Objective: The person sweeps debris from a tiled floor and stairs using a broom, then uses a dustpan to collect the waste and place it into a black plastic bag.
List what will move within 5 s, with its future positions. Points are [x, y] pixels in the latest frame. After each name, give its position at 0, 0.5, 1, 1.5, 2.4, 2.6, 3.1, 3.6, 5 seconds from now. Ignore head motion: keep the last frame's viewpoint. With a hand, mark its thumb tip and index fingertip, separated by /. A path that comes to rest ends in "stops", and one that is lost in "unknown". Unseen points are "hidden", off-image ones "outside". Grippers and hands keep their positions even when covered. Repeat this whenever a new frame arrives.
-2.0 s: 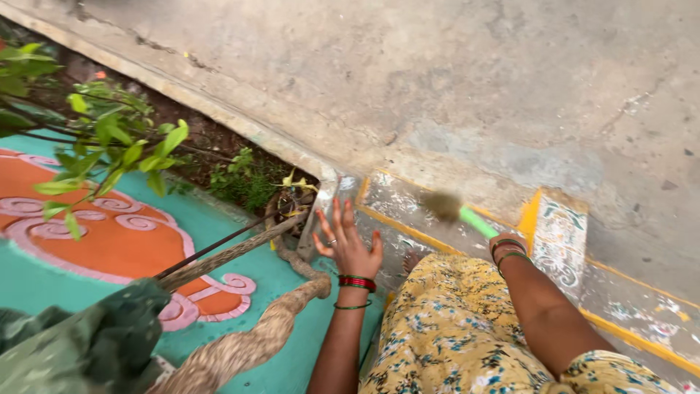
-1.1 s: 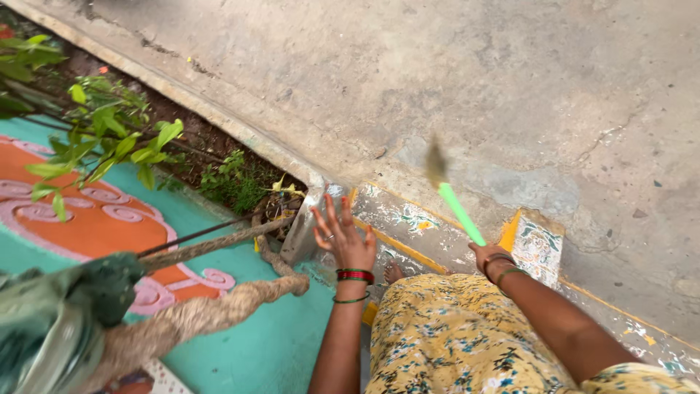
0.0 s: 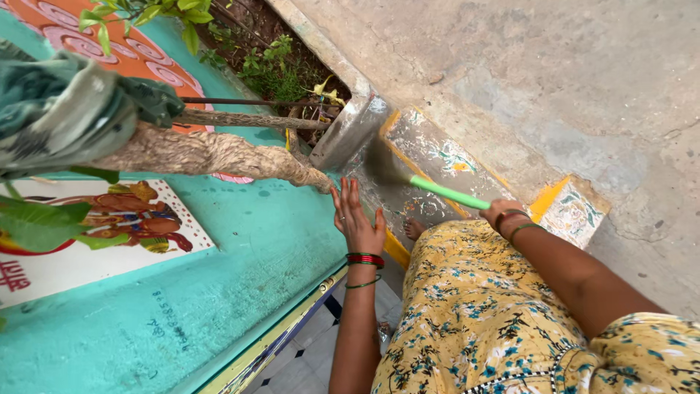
grass broom with green handle: [413, 181] [442, 137] [455, 142] [512, 133] [523, 201] [578, 193] [603, 309] [600, 383] outside
left hand: [379, 209]/[353, 180] [379, 219]/[353, 195] [390, 223]/[369, 198] [423, 197]/[407, 164] [448, 194]/[449, 147] [475, 189]/[482, 145] [544, 238]/[579, 220] [574, 286]/[629, 283] outside
right hand: [487, 219]/[487, 216] [467, 195]/[475, 200] [482, 209]/[488, 207] [523, 207]/[528, 224] [553, 250]/[558, 249] [532, 264]/[530, 262] [551, 362]/[551, 356] [540, 363]/[541, 359] outside

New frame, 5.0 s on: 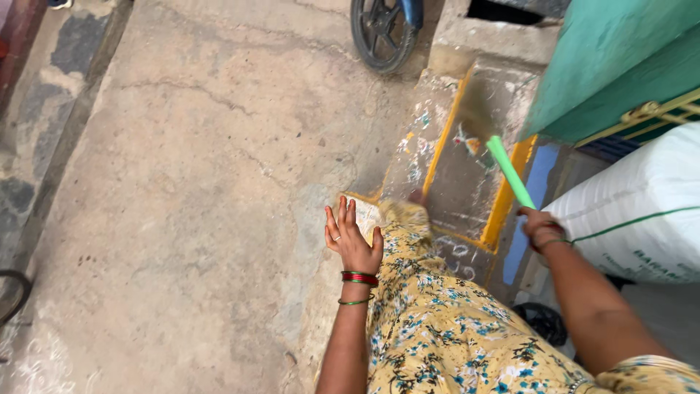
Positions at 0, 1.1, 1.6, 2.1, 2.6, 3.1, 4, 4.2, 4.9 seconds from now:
grass broom with green handle: [493, 142] [546, 69] [555, 81] [534, 115] [613, 343] outside [537, 311] [518, 309] [514, 324]
blue plastic dustpan: hidden hidden hidden [651, 368] [651, 368] [651, 368] [651, 368] [651, 368] [672, 343]
left hand: [376, 229]/[351, 201] [469, 53]/[460, 7] [518, 74]/[529, 34] [540, 133]/[515, 124] [573, 374]/[582, 353] outside [654, 382]/outside [649, 377]/outside outside
right hand: [523, 223]/[516, 209] [540, 139]/[534, 140] [544, 143]/[539, 139] [597, 319]/[589, 284] outside outside [500, 327]/[515, 332] [484, 321]/[500, 329] [473, 331]/[485, 341]

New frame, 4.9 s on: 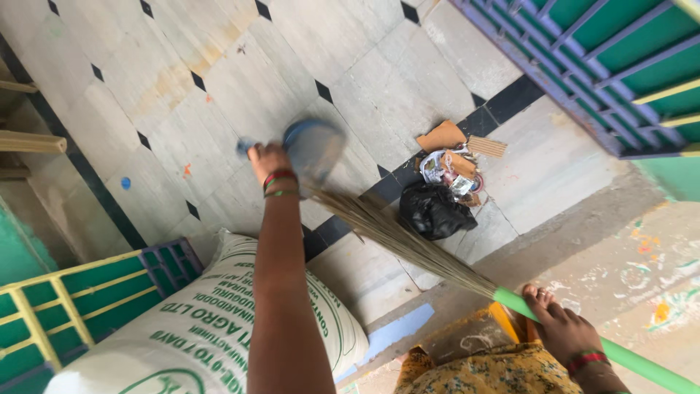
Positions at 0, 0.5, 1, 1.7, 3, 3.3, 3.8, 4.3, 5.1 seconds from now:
grass broom with green handle: [465, 276] [575, 251] [590, 237] [557, 174] [519, 199] [490, 257] [544, 237] [523, 295] [495, 250]
blue plastic dustpan: [310, 149] [336, 186] [423, 306] [437, 236] [403, 215] [394, 217] [394, 233] [395, 229] [376, 240]
black plastic bag: [436, 210] [436, 210] [436, 210] [461, 175] [438, 218] [429, 229] [433, 238] [427, 236] [418, 238]
pile of cardboard and paper scraps: [454, 164] [454, 164] [454, 164] [454, 164] [409, 215] [398, 215] [402, 233] [380, 244] [378, 247]
left hand: [278, 152]/[277, 149] [314, 225]/[314, 227] [416, 355]/[402, 350] [438, 280]/[426, 279] [383, 251]/[383, 242] [382, 249]/[385, 241] [373, 276]/[375, 266] [382, 273]/[373, 264] [365, 262]/[352, 267]
right hand: [540, 322]/[527, 293] [637, 355]/[657, 330] [642, 341]/[669, 315] [620, 264]/[624, 224] [598, 285]/[576, 237] [581, 344]/[556, 297] [629, 334]/[610, 283] [642, 377]/[603, 331] [597, 331]/[571, 283]

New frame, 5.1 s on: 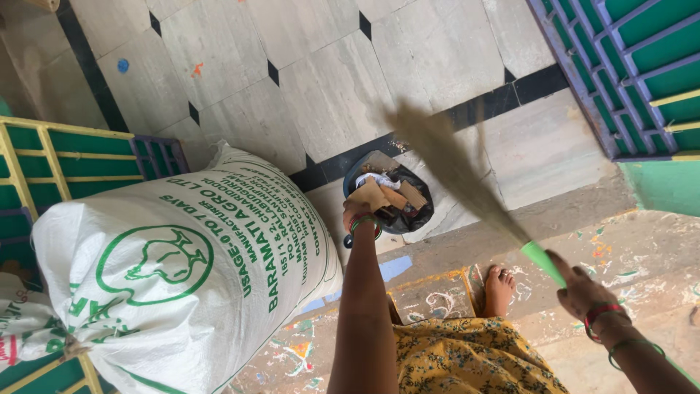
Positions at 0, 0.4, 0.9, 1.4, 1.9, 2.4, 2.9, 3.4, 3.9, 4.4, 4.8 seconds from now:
grass broom with green handle: [492, 213] [519, 252] [497, 252] [529, 233] [431, 268] [587, 386] outside outside outside [387, 212] outside
blue plastic dustpan: [377, 189] [377, 199] [370, 214] [345, 139] [289, 110] [271, 167] [268, 172] [274, 165] [226, 173] [156, 194] [214, 174]
black plastic bag: [407, 206] [403, 215] [397, 228] [394, 139] [358, 99] [353, 174] [351, 179] [361, 162] [308, 154] [249, 164] [299, 145]
pile of cardboard and paper scraps: [384, 190] [375, 198] [369, 213] [353, 147] [306, 117] [295, 182] [291, 187] [299, 170] [253, 171] [181, 200] [234, 170]
left hand: [365, 205]/[351, 208] [364, 209]/[348, 211] [363, 221]/[348, 228] [338, 170]/[327, 166] [276, 157]/[270, 145] [263, 224]/[256, 215] [257, 242]/[247, 216] [268, 233]/[263, 212] [230, 235]/[224, 210] [160, 273]/[145, 241] [211, 241]/[190, 216]
right hand: [563, 294]/[551, 252] [612, 334]/[594, 290] [590, 325]/[568, 285] [557, 332]/[574, 287] [476, 363]/[460, 334] outside outside outside outside [438, 344]/[425, 319] outside

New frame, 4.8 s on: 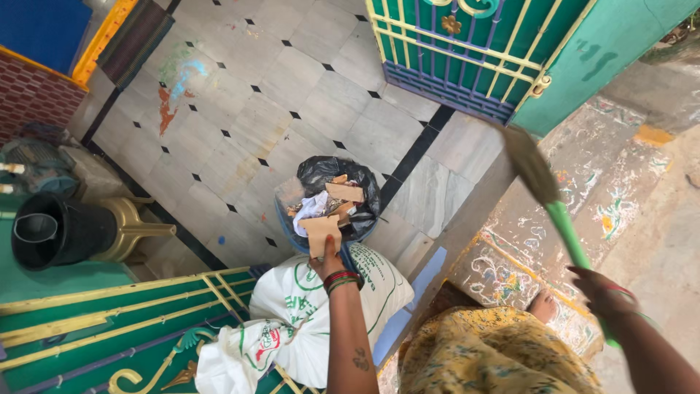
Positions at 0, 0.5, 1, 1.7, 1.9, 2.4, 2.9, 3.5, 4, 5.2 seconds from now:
grass broom with green handle: [552, 205] [513, 186] [390, 206] [331, 335] outside outside outside outside outside outside
blue plastic dustpan: [319, 216] [316, 217] [283, 270] outside outside outside outside outside outside outside
black plastic bag: [343, 188] [344, 181] [315, 220] [365, 383] outside outside outside outside outside outside
pile of cardboard and paper scraps: [325, 212] [326, 208] [301, 253] outside outside outside outside outside outside outside
left hand: [331, 239]/[316, 242] [326, 240]/[311, 249] [303, 294]/[292, 304] outside outside outside outside outside outside outside
right hand: [571, 281]/[564, 263] [527, 172]/[507, 185] [404, 197]/[390, 202] [326, 327]/[341, 335] outside outside outside outside outside outside

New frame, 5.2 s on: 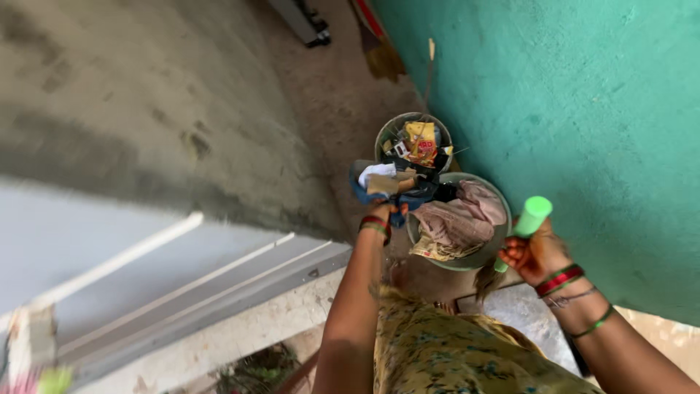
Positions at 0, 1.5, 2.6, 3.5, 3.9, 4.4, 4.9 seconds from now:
grass broom with green handle: [505, 257] [527, 285] outside outside outside outside outside
blue plastic dustpan: [385, 186] [450, 188] outside outside outside outside outside
black plastic bag: [424, 190] [428, 154] [428, 154] hidden hidden hidden hidden
pile of cardboard and paper scraps: [386, 178] [426, 136] [426, 136] hidden hidden hidden hidden
left hand: [401, 202]/[401, 191] [427, 190]/[440, 199] outside outside outside outside outside
right hand: [540, 209]/[516, 228] [593, 291]/[578, 293] outside outside outside outside outside

